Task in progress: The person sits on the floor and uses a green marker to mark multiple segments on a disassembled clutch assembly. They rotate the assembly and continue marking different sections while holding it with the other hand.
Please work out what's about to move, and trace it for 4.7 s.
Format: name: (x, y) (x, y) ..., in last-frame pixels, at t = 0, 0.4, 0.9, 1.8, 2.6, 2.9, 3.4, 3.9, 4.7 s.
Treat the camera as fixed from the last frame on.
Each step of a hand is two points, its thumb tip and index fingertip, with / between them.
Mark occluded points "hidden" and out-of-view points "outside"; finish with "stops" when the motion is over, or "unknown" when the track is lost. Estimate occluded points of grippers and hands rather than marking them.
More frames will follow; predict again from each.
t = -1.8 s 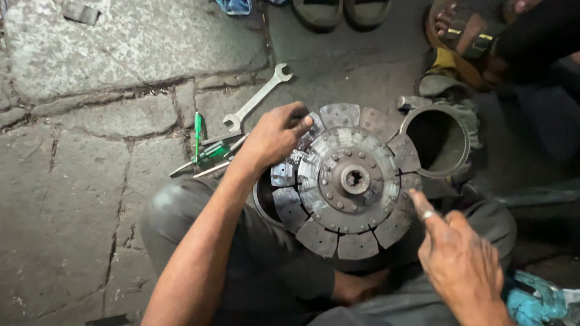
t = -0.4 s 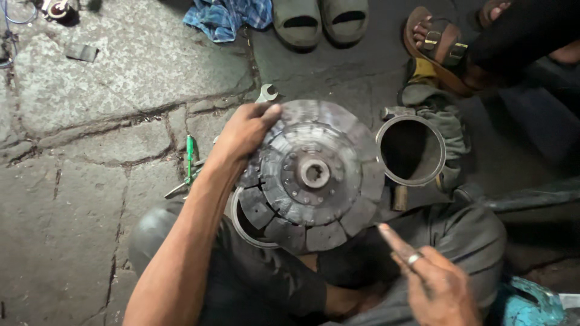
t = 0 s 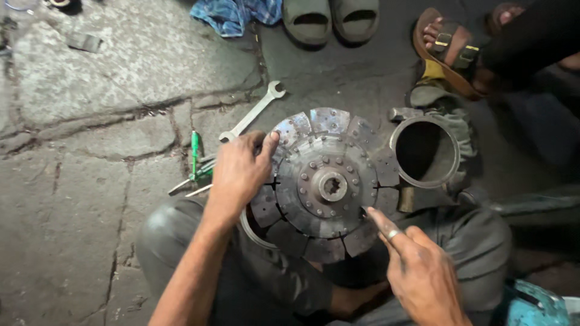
round segmented metal clutch disc: (325, 185) (325, 187) (329, 189) (330, 192) (329, 193) (329, 191) (329, 193) (335, 205) (335, 201)
left hand: (276, 135)/(267, 142) (284, 135)/(280, 148) (291, 138)/(291, 151) (298, 135)/(291, 147) (300, 137)/(292, 147) (301, 137)/(293, 146) (303, 134)/(295, 138) (318, 138)/(315, 146) (317, 130)/(311, 135)
right hand: (389, 243)/(372, 206) (389, 242)/(370, 200) (392, 250)/(372, 204) (389, 243)/(373, 200) (394, 238)/(371, 197) (395, 236)/(372, 198) (398, 237)/(372, 194) (405, 243)/(379, 202) (390, 275)/(358, 229)

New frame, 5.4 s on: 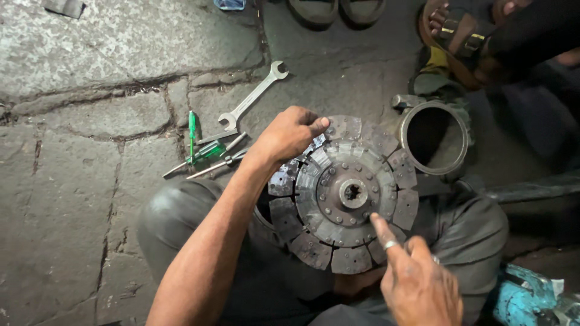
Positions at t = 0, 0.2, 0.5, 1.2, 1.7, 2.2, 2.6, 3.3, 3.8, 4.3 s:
green marker: (380, 242) (377, 236) (371, 227) hidden hidden hidden (397, 236) (379, 274) (369, 296) (375, 295)
right hand: (396, 259)/(373, 211) (393, 257)/(375, 211) (393, 262)/(373, 214) (387, 265)/(362, 218) (394, 251)/(371, 202) (401, 247)/(379, 201) (391, 255)/(362, 214) (378, 290)/(371, 266) (364, 303)/(361, 276) (365, 298)/(362, 269)

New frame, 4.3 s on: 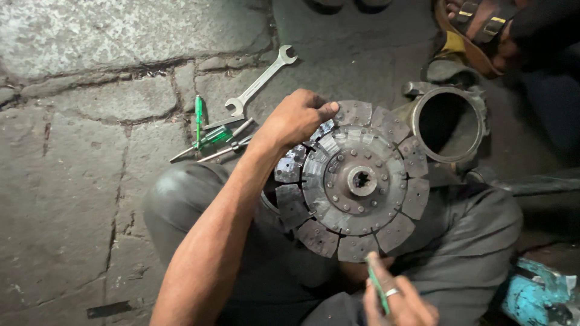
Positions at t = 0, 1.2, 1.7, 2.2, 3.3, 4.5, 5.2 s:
green marker: (378, 286) (371, 295) (371, 284) (353, 262) (354, 251) (358, 249) (351, 241)
right hand: (368, 288)/(366, 260) (365, 280)/(361, 257) (361, 279)/(361, 256) (357, 270)/(358, 248) (359, 262)/(359, 243) (357, 258)/(358, 237) (357, 254)/(359, 232)

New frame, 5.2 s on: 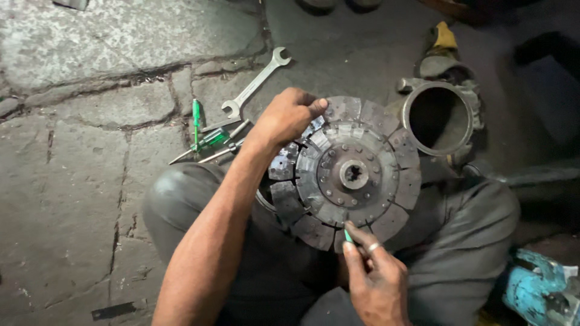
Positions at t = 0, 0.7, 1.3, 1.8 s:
right hand: (355, 249)/(357, 228) (359, 255)/(354, 226) (386, 243)/(348, 215) (383, 244)/(347, 216)

